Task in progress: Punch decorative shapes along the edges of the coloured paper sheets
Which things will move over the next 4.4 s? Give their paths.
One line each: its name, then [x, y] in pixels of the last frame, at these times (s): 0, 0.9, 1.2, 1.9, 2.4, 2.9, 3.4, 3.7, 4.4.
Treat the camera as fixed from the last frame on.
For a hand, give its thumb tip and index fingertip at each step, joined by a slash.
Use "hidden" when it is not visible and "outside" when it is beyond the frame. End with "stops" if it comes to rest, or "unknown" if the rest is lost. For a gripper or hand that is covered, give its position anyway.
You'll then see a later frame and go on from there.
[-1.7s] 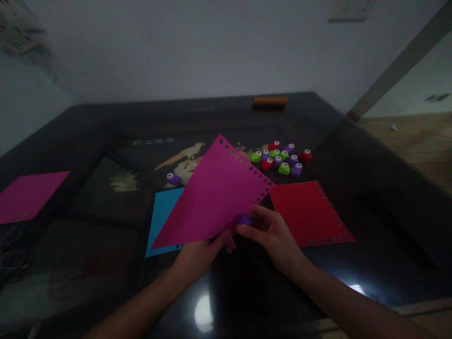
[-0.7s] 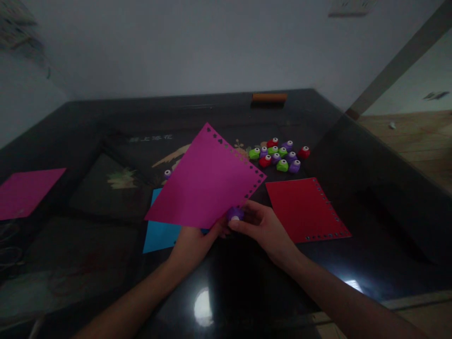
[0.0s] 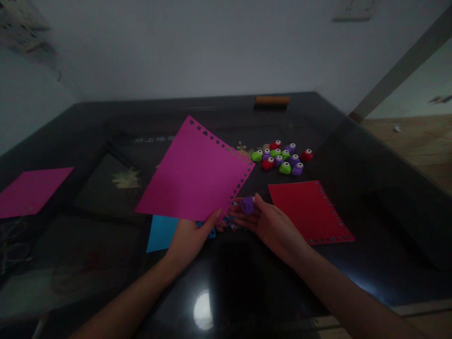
magenta punched paper sheet: [196, 173] [195, 172] [194, 170] [178, 164] [197, 169] [195, 169] [185, 169] [179, 164] [195, 165]
purple craft punch: [247, 204] [243, 204] [231, 203] [233, 203] [235, 203] [235, 201] [235, 199] [238, 197] [284, 193]
left hand: [220, 211]/[222, 222] [219, 209]/[221, 222] [216, 207]/[219, 216] [207, 198]/[211, 204] [220, 207]/[225, 205] [220, 206]/[222, 200] [214, 202]/[219, 199] [211, 199]/[215, 195] [216, 201]/[214, 209]
right hand: [254, 194]/[238, 201] [245, 196]/[236, 205] [224, 198]/[232, 205] [219, 191]/[239, 206] [230, 178]/[234, 211] [233, 181]/[228, 213] [236, 183]/[228, 210] [234, 191]/[232, 202] [271, 201]/[275, 178]

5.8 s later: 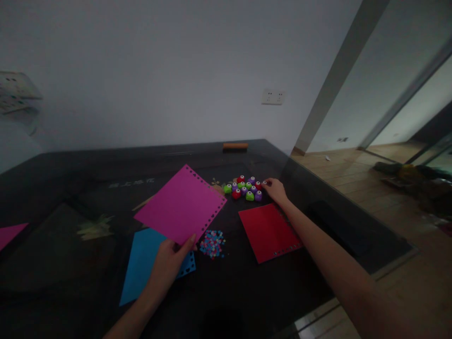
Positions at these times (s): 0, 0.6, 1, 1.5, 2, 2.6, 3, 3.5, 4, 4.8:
magenta punched paper sheet: [182, 204] [206, 208] [226, 224] [229, 225] [238, 224] [274, 225] [272, 226] [271, 227] [269, 231] [269, 230]
left hand: [197, 234]/[195, 246] [203, 240]/[200, 246] [214, 253]/[212, 257] [219, 255]/[218, 252] [218, 246]/[218, 251] [248, 254]/[253, 250] [246, 257]/[254, 242] stops
right hand: [263, 184]/[263, 183] [269, 191]/[267, 190] [251, 224]/[249, 222] [250, 227]/[251, 225] [258, 223]/[259, 220] [291, 222]/[290, 214] [288, 223]/[287, 216] [286, 223]/[286, 215] [289, 222]/[288, 217] [290, 224]/[287, 217]

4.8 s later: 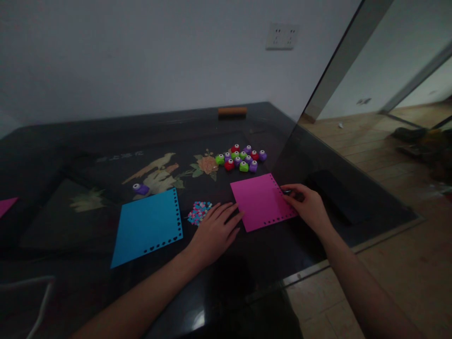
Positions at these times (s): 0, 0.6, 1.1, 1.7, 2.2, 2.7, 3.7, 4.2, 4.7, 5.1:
blue punched paper sheet: [149, 223] [149, 223] [149, 223] [149, 223] [150, 225] [155, 224] [139, 208] [147, 185] [173, 189] [192, 194]
left hand: [236, 228]/[245, 214] [243, 241]/[253, 237] [146, 204]/[157, 196] [126, 203]/[133, 199] [131, 208]/[133, 198] [141, 217]/[137, 202] [114, 197]/[109, 197] [135, 200]/[135, 191] [160, 213]/[163, 211] [173, 218]/[177, 218]
right hand: [284, 195]/[282, 188] [294, 212]/[290, 206] [296, 213]/[292, 203] [225, 201]/[216, 188] [171, 205]/[165, 186] [170, 207]/[165, 191] [157, 203]/[161, 201] [164, 186]/[166, 183] [186, 198]/[190, 196] [202, 210]/[204, 212]

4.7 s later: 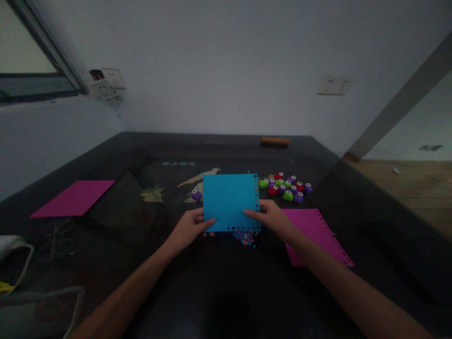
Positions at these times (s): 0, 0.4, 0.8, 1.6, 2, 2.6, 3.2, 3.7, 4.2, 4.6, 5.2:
blue punched paper sheet: [231, 202] [243, 210] [245, 209] [253, 198] [261, 193] [268, 188] [277, 182] [272, 186] [272, 185] [270, 186] [264, 191]
purple craft punch: [196, 195] [196, 195] [196, 195] [196, 195] [206, 196] [222, 201] [235, 210] [240, 217] stops
left hand: [217, 220]/[216, 218] [228, 228]/[228, 228] [226, 223]/[226, 223] [202, 198]/[199, 194] [214, 200]/[212, 191] [222, 198]/[224, 194] [241, 213]/[240, 205] [246, 221]/[242, 215] [246, 222]/[242, 214] [247, 222]/[241, 215] [246, 218]/[241, 218]
right hand: [244, 212]/[242, 211] [255, 227]/[253, 230] [254, 228]/[254, 228] [259, 220]/[259, 224] [263, 215]/[264, 218] [268, 210]/[268, 211] [271, 207]/[270, 207] [267, 213]/[265, 211] [267, 212]/[265, 210] [267, 213]/[266, 213] [264, 217]/[263, 220]

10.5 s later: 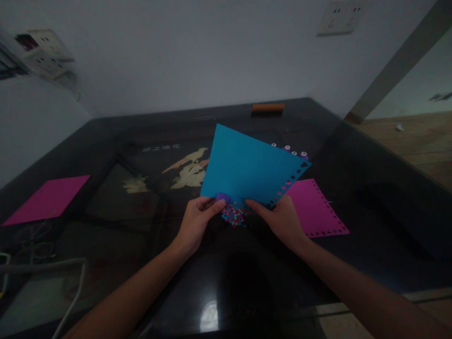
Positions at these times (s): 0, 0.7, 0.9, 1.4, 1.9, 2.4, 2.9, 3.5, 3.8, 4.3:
blue punched paper sheet: [250, 167] [255, 168] [255, 168] [261, 163] [261, 161] [261, 161] [258, 167] [286, 154] [331, 170] [332, 182]
purple craft punch: [222, 200] [226, 203] [228, 204] [227, 206] [225, 211] [222, 208] [219, 200] [213, 193] [216, 193] [252, 171]
left hand: [226, 201]/[227, 201] [229, 204]/[229, 203] [232, 207]/[231, 202] [232, 210]/[231, 202] [224, 218]/[234, 202] [223, 216]/[233, 201] [225, 200]/[226, 196] [220, 195]/[223, 187] [223, 197]/[223, 186] [257, 177]/[256, 168]
right hand: [248, 199]/[247, 194] [250, 197]/[251, 184] [250, 197]/[251, 186] [255, 192]/[257, 181] [256, 191]/[256, 184] [256, 190]/[256, 180] [261, 186]/[258, 184] [298, 165]/[293, 160] [339, 180]/[341, 171] [350, 185]/[346, 179]

